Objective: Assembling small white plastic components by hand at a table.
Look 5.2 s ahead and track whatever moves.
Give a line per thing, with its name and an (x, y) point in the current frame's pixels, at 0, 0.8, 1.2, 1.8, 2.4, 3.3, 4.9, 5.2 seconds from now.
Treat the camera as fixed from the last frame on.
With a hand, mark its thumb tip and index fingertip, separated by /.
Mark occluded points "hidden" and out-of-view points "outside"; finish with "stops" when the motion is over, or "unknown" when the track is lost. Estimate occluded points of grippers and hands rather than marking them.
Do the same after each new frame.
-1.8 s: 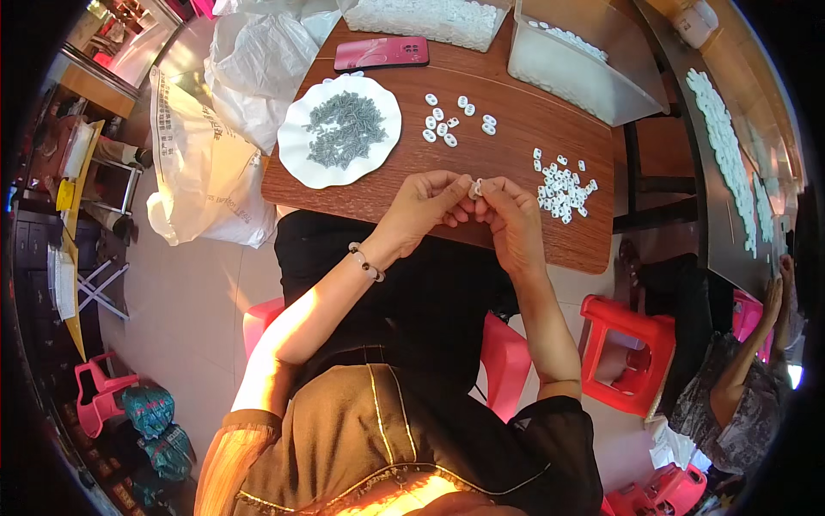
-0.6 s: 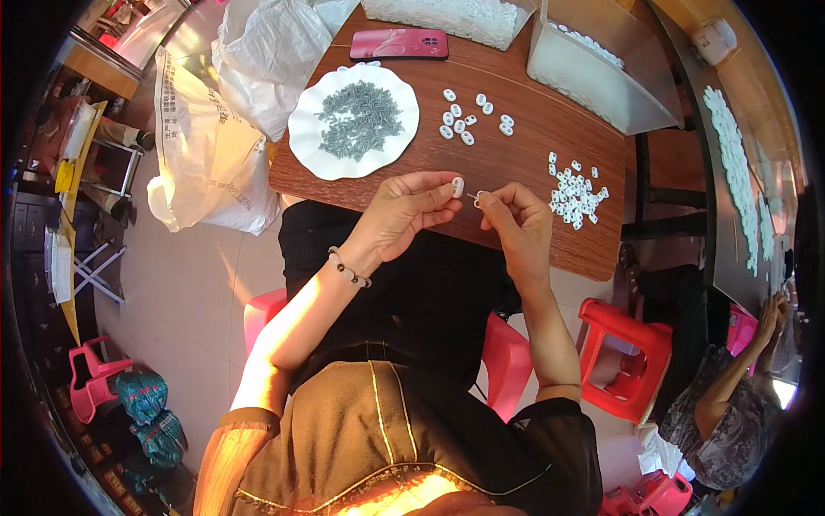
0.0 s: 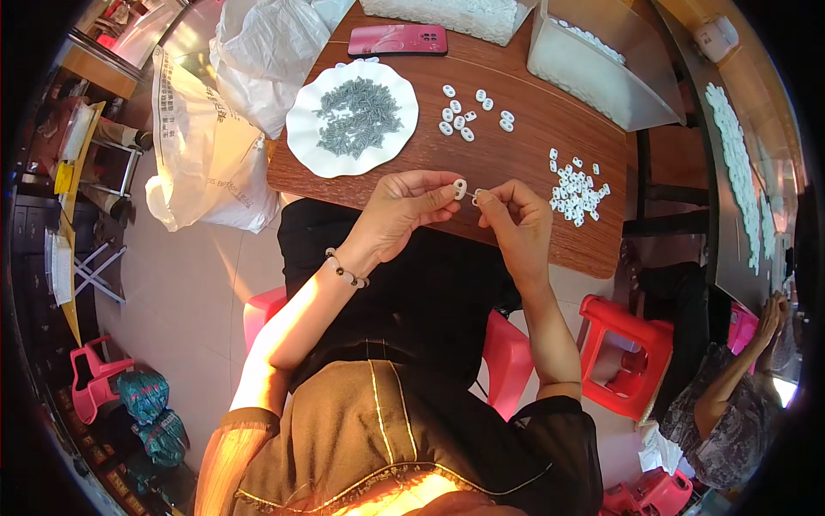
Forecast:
white oval plastic housing: (459, 190) (465, 196) (469, 199) (470, 210) (473, 224) (481, 228) (486, 183) (480, 179)
small white two-hole plastic insert: (477, 197) (470, 200) (475, 204) (477, 214) (479, 228) hidden hidden hidden
left hand: (449, 189)/(458, 180) (458, 195)/(465, 188) (458, 194)/(468, 190) (456, 201)/(464, 210) (469, 218)/(474, 227) (470, 232)/(476, 237) (474, 183)/(479, 196) (467, 180)/(473, 195)
right hand: (482, 195)/(483, 206) (478, 197)/(478, 208) (479, 203)/(477, 193) (470, 223)/(472, 195) (467, 243)/(455, 200) (475, 238)/(460, 213) (490, 186)/(470, 171) (483, 188)/(464, 170)

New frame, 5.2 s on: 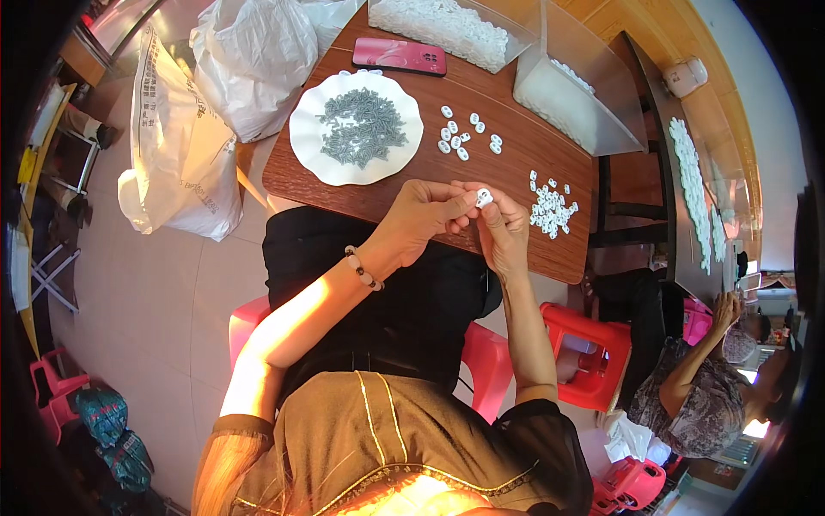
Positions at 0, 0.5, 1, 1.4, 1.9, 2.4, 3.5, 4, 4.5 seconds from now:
small white two-hole plastic insert: (465, 137) (465, 137) (465, 137) (465, 137) (465, 137) (483, 154) hidden hidden hidden
left hand: (473, 196)/(475, 210) (462, 197)/(466, 207) (436, 186)/(446, 192) (435, 190)/(443, 195) (435, 192)/(443, 196) (445, 204)/(453, 205) (368, 130)/(368, 127) (376, 125)/(379, 114) (377, 130)/(380, 120)
right hand: (486, 204)/(467, 187) (473, 201)/(464, 184) (610, 81)/(616, 75) (507, 132)/(508, 136) (470, 142)/(468, 133) (486, 157)/(485, 156) (438, 175)/(443, 172) (401, 131)/(399, 124) (392, 129)/(393, 131)

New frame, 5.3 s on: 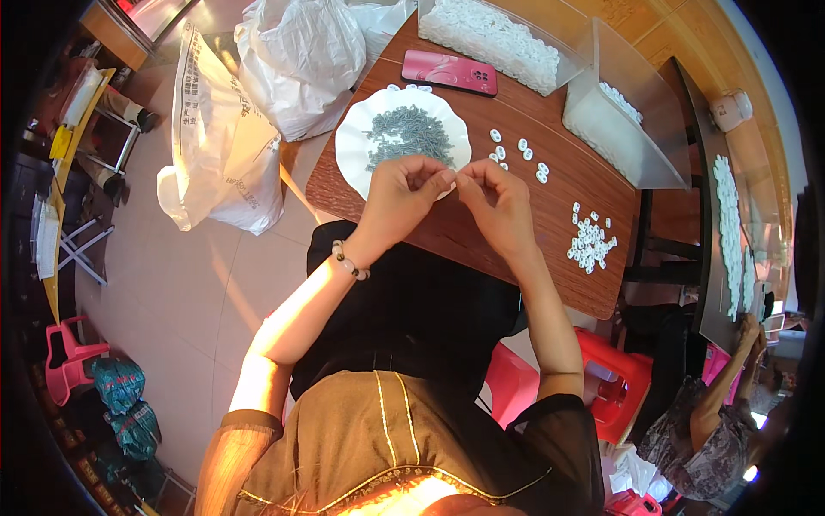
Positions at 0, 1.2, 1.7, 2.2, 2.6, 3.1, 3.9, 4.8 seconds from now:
small white two-hole plastic insert: hidden (493, 229) (488, 230) (485, 231) (494, 225) (489, 228) (533, 226) (539, 237)
white oval plastic housing: (509, 181) (509, 181) (509, 181) (509, 181) (509, 181) (509, 181) (509, 181) (511, 209)
tiny metal spring: (455, 177) (485, 227) (483, 227) (481, 228) (486, 221) (483, 225) (525, 220) (531, 231)
left hand: (452, 174)/(450, 179) (481, 223)/(478, 228) (480, 225)/(476, 230) (478, 226)/(475, 231) (479, 213)/(479, 226) (479, 220)/(478, 224) (496, 214)/(494, 198) (506, 199)/(511, 211)
right hand: (461, 180)/(461, 181) (499, 230)/(496, 234) (495, 230)/(492, 235) (492, 229)/(491, 238) (500, 226)/(496, 232) (496, 227)/(492, 234) (537, 228)/(531, 231) (544, 238)/(537, 243)

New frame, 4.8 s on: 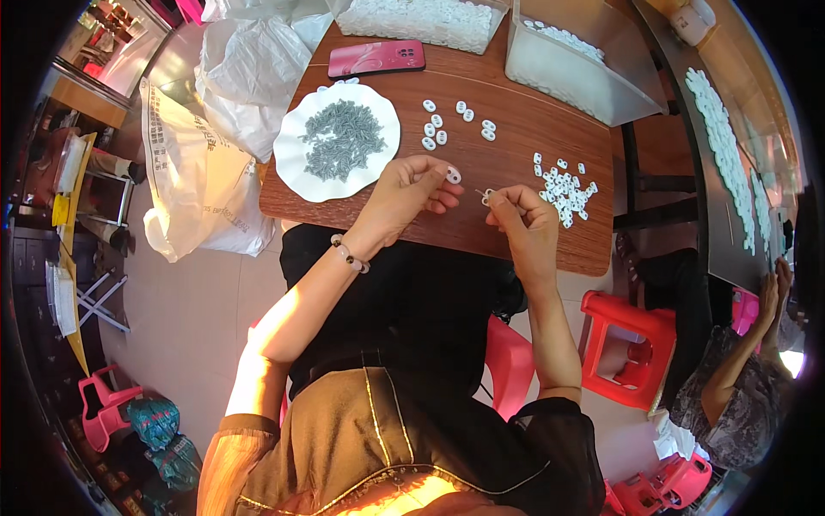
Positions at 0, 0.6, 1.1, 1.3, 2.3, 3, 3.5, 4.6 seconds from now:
small white two-hole plastic insert: (489, 197) (471, 206) (462, 201) (466, 193) (463, 208) (458, 210) (452, 212) (463, 234)
white oval plastic housing: (452, 174) (446, 197) (450, 203) (449, 203) (439, 197) (437, 202) (444, 210) (451, 233)
tiny metal spring: (478, 192) (460, 202) (458, 192) (457, 188) (454, 205) (449, 207) hidden hidden
left hand: (444, 166)/(456, 178) (441, 189)/(451, 191) (444, 198)/(451, 196) (440, 197)/(450, 193) (429, 195)/(439, 190) (427, 197)/(439, 194) (436, 206)/(444, 200) (444, 224)/(454, 226)
right hand: (494, 197)/(490, 204) (477, 204)/(474, 212) (469, 200)/(459, 206) (476, 193)/(463, 201) (469, 206)/(469, 217) (462, 207)/(466, 220) (457, 212)/(462, 222) (455, 250)/(446, 214)

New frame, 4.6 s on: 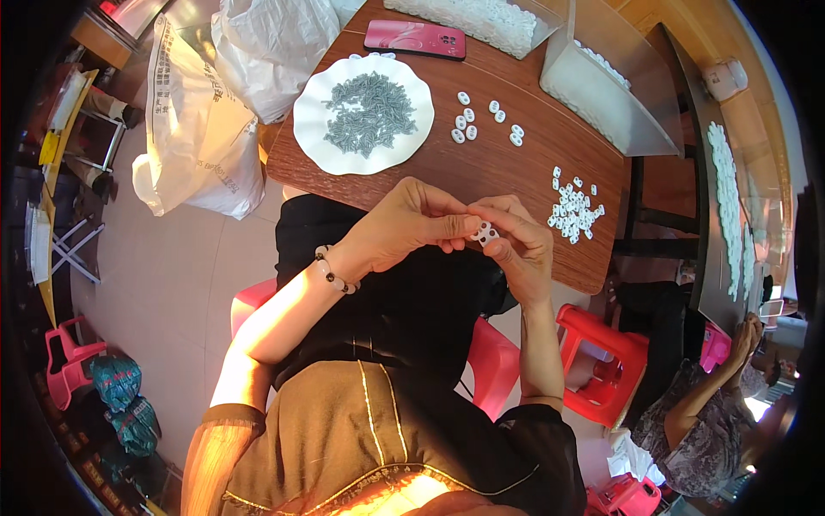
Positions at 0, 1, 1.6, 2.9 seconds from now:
left hand: (474, 221)/(479, 225) (474, 235)/(479, 244) (474, 236)/(477, 248) (472, 235)/(476, 241)
right hand: (482, 249)/(475, 211) (479, 261)/(472, 217) (477, 258)/(476, 220) (479, 245)/(481, 252)

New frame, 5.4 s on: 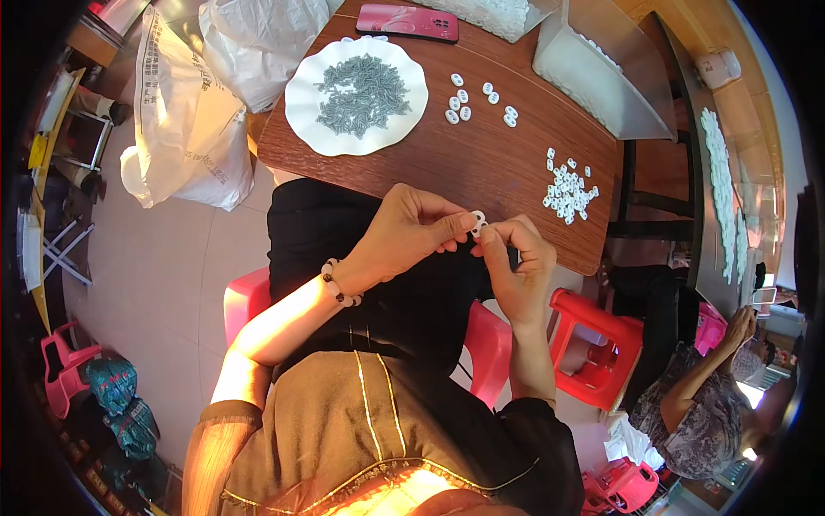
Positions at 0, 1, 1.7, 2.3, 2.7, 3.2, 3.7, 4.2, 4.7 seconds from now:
small white two-hole plastic insert: (482, 227) (487, 232) (493, 242) hidden hidden hidden hidden hidden hidden
white oval plastic housing: (477, 222) (483, 228) (490, 239) (503, 214) (517, 204) (509, 201) (499, 202) (484, 208) (482, 215)
left hand: (474, 219)/(475, 224) (477, 226)/(475, 234) (480, 238)/(481, 248) (488, 207)/(490, 223) (502, 191)/(510, 204) (490, 188)/(493, 201) (477, 192)/(486, 207) (464, 199)/(472, 206) (466, 209)/(475, 216)
right hand: (485, 232)/(483, 238) (481, 235)/(481, 211) (486, 255)/(469, 220) (500, 220)/(488, 205) (520, 222)/(508, 195) (517, 219)/(499, 197) (508, 222)/(486, 198) (498, 221)/(484, 201) (495, 233)/(480, 203)

